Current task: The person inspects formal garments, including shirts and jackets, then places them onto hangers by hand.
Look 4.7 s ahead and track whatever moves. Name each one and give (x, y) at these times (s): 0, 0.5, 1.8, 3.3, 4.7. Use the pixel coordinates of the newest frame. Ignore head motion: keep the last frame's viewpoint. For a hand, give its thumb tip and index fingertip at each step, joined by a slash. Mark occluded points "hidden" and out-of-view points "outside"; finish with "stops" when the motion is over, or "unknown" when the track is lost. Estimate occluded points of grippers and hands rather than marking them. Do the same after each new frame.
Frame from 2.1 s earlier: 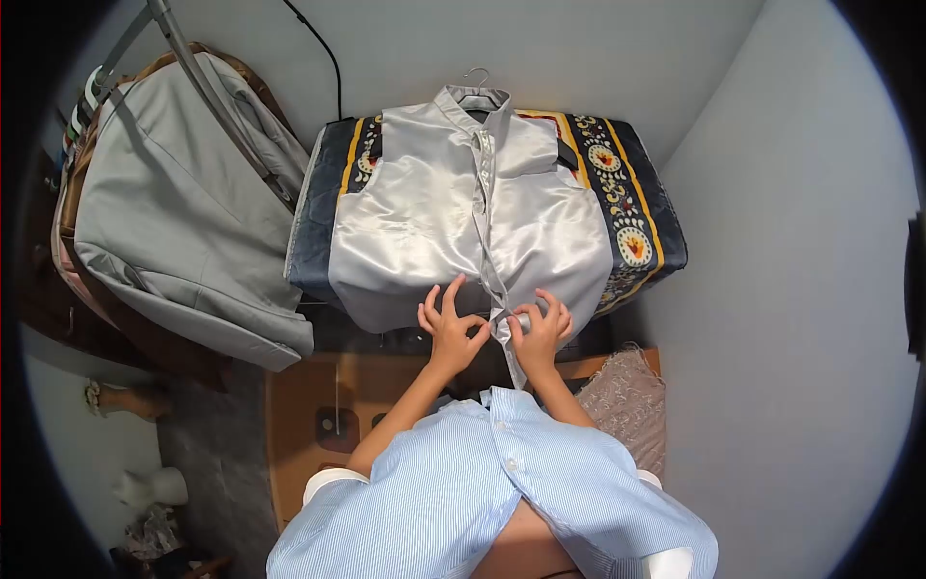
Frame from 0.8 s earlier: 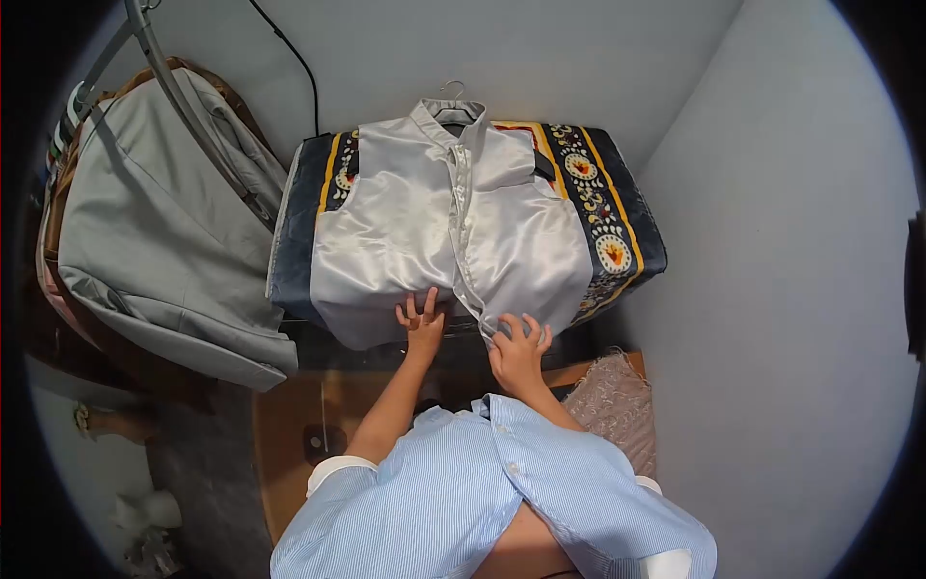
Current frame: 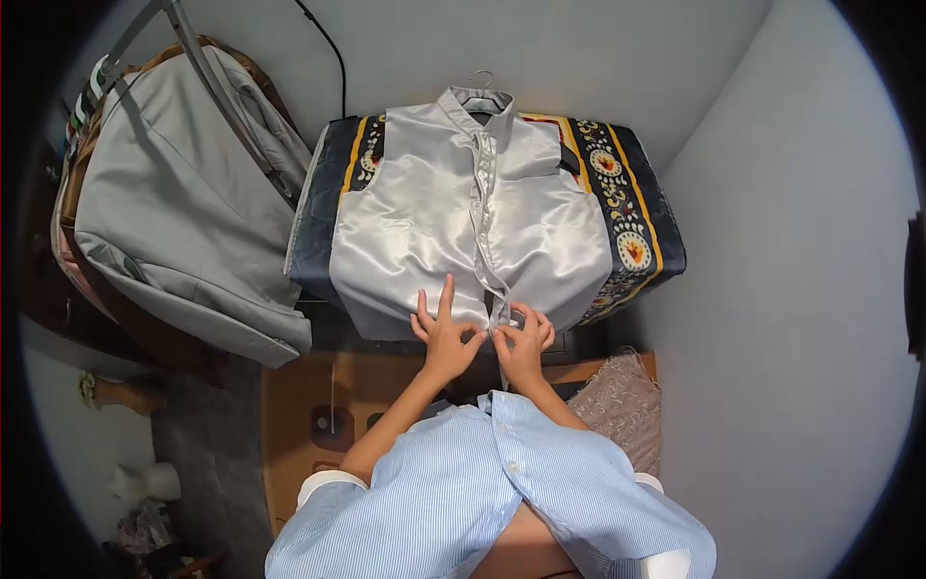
silver satin sleeveless shirt on black hanger: (475, 221) (474, 223) (473, 223) (463, 196) (646, 220)
left hand: (482, 336)/(476, 338) (483, 326)/(474, 326) (479, 322)/(476, 321) (355, 168)/(323, 133) (556, 219)/(545, 221)
right hand: (495, 335)/(497, 332) (501, 335)/(497, 331) (491, 323)/(496, 320) (506, 91)/(520, 80) (714, 97)/(731, 88)

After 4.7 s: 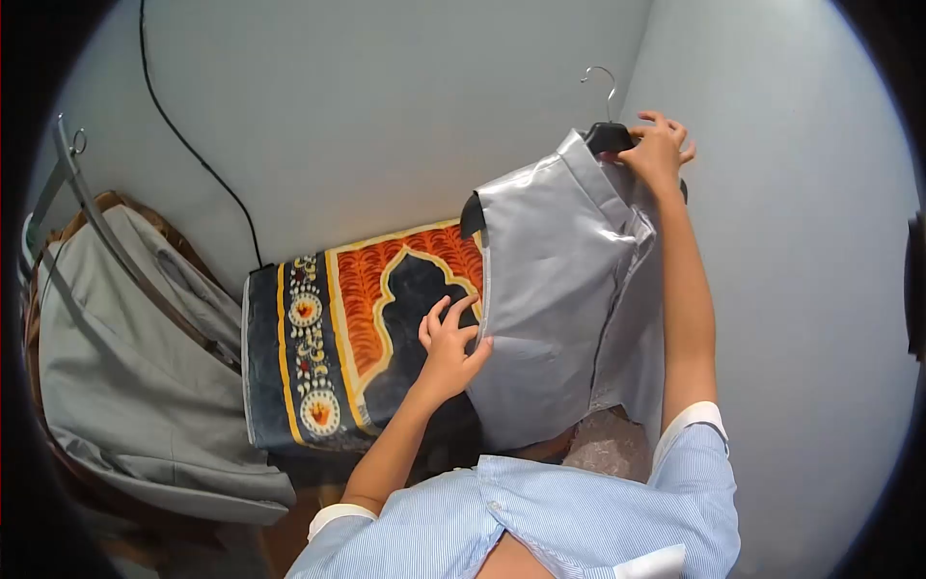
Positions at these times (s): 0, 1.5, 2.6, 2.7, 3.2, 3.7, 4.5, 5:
silver satin sleeveless shirt on black hanger: (576, 297) (521, 305) (526, 311) stops
left hand: (491, 345)/(481, 347) (482, 255)/(479, 225) (523, 275)/(524, 244) (523, 275)/(524, 245) (572, 340)/(595, 300) outside outside outside
right hand: (613, 159)/(628, 141) (519, 258)/(522, 239) (509, 370)/(527, 348) (509, 392)/(529, 369) (538, 521)/(567, 514) outside outside outside

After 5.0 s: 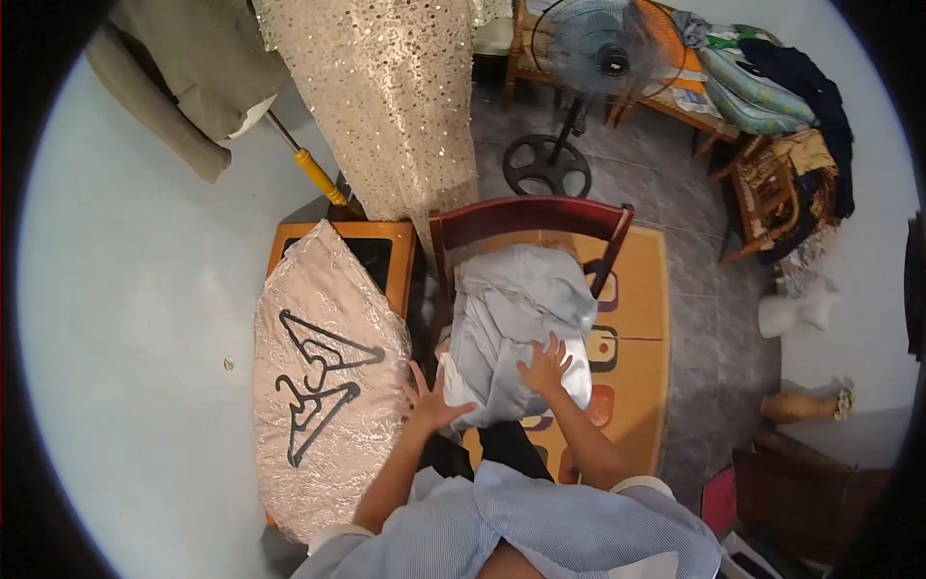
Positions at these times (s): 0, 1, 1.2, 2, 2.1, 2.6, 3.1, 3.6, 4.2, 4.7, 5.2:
silver satin jacket with gold trim: (514, 318) (508, 342) (515, 357) (567, 392) (565, 411) (589, 476) (588, 561) outside outside outside outside
left hand: (474, 409)/(438, 367) (467, 390)/(446, 374) (453, 356)/(454, 327) (518, 452)/(512, 435) (512, 466)/(511, 437) (505, 463)/(539, 445) (537, 547)/(586, 526) outside outside outside outside
right hand: (517, 366)/(534, 342) (516, 324)/(522, 310) (542, 371)/(546, 357) (624, 407)/(623, 388) (618, 422)/(623, 407) (661, 553)/(676, 543) outside outside unknown

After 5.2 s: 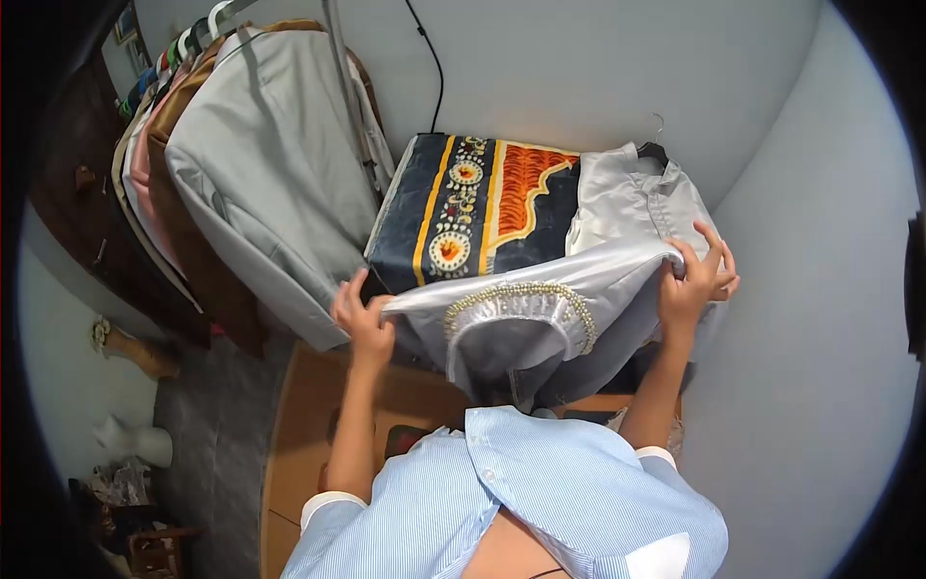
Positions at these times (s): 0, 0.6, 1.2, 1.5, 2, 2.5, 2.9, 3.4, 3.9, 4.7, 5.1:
silver satin jacket with gold trim: (535, 318) (542, 262) (534, 188) (528, 229) (532, 177) (529, 203) (525, 201) (527, 226) (536, 217) stops
left hand: (388, 314)/(390, 301) (415, 184)/(406, 193) (450, 81)/(439, 84) (460, 156)/(445, 149) (454, 94)/(446, 90) (452, 129)/(449, 123) (414, 241)/(392, 224) (337, 213)/(340, 206) (405, 256)/(396, 242) (421, 255)/(416, 236) (490, 243)/(470, 220)
right hand: (663, 261)/(666, 247) (680, 244)/(682, 248) (637, 112)/(651, 116) (603, 166)/(613, 154) (621, 111)/(630, 113) (593, 145)/(601, 130) (589, 209)/(599, 199) (612, 244)/(623, 233) (680, 279)/(701, 278) (715, 246)/(726, 239) (612, 276)/(627, 257)

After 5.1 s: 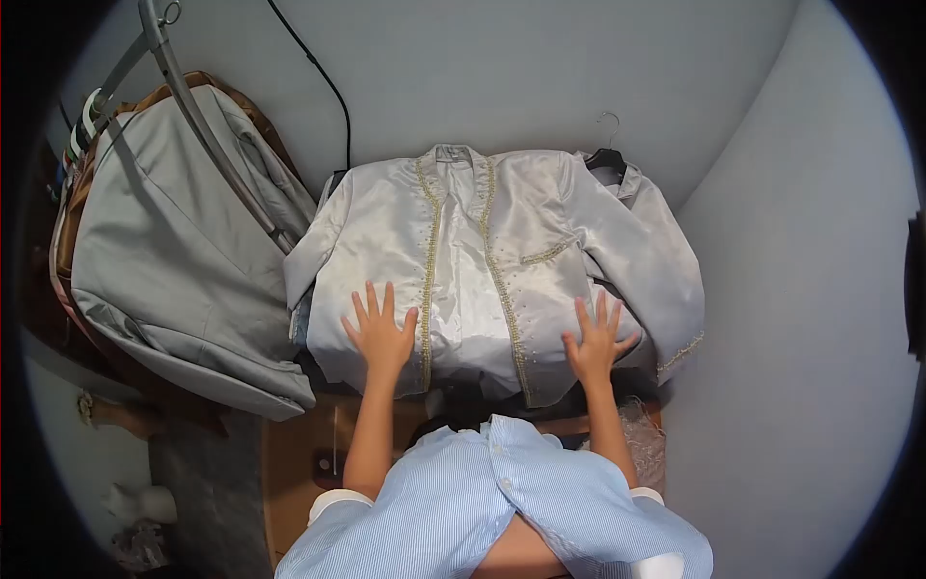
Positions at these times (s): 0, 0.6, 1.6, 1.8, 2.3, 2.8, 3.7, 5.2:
silver satin jacket with gold trim: (466, 272) (466, 272) (477, 260) (482, 259) (481, 262) (491, 261) (479, 260) (450, 276)
left hand: (414, 311)/(388, 285) (425, 312)/(395, 283) (488, 241)/(497, 212) (478, 228)/(491, 206) (458, 196)/(482, 185) (518, 194)/(517, 167) (457, 279)/(436, 244) (411, 386)/(401, 393)
right hand: (562, 329)/(579, 301) (528, 323)/(548, 292) (525, 368)/(534, 331) (545, 374)/(574, 354) (555, 393)/(560, 396) (595, 375)/(608, 373) (563, 359)/(593, 340) (434, 188)/(446, 180)

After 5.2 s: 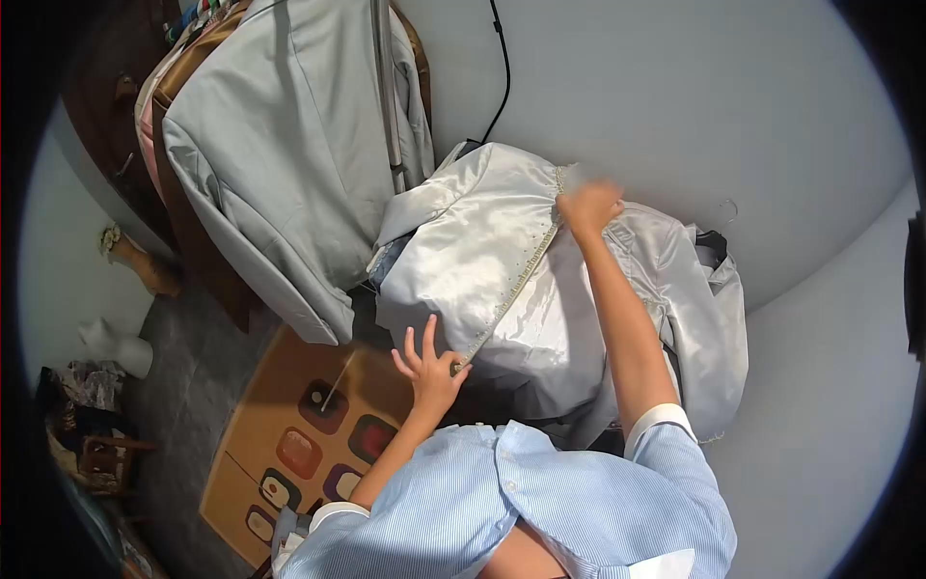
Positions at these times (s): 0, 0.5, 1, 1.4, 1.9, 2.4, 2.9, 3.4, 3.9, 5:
silver satin sleeveless shirt on black hanger: (726, 287) (726, 287) (726, 287) (726, 287) (726, 287) (726, 287) (726, 287) (720, 321) (718, 301) (778, 371)
silver satin jacket with gold trim: (543, 282) (529, 282) (523, 283) (525, 283) (543, 278) stops
left hand: (468, 367)/(456, 369) (427, 376)/(428, 378) (420, 376)/(413, 374) (404, 391)/(400, 388) (418, 321)/(406, 305) (500, 293)/(477, 251) (572, 313)/(561, 270) stops
right hand: (567, 198)/(580, 195) (553, 181)/(558, 173) (527, 174)/(535, 169) (494, 192)/(510, 191) (499, 219)/(509, 201) (511, 342)/(533, 298) (624, 332)/(630, 326) (708, 268)/(734, 265) (714, 254)/(726, 252) (834, 356)/(844, 368)

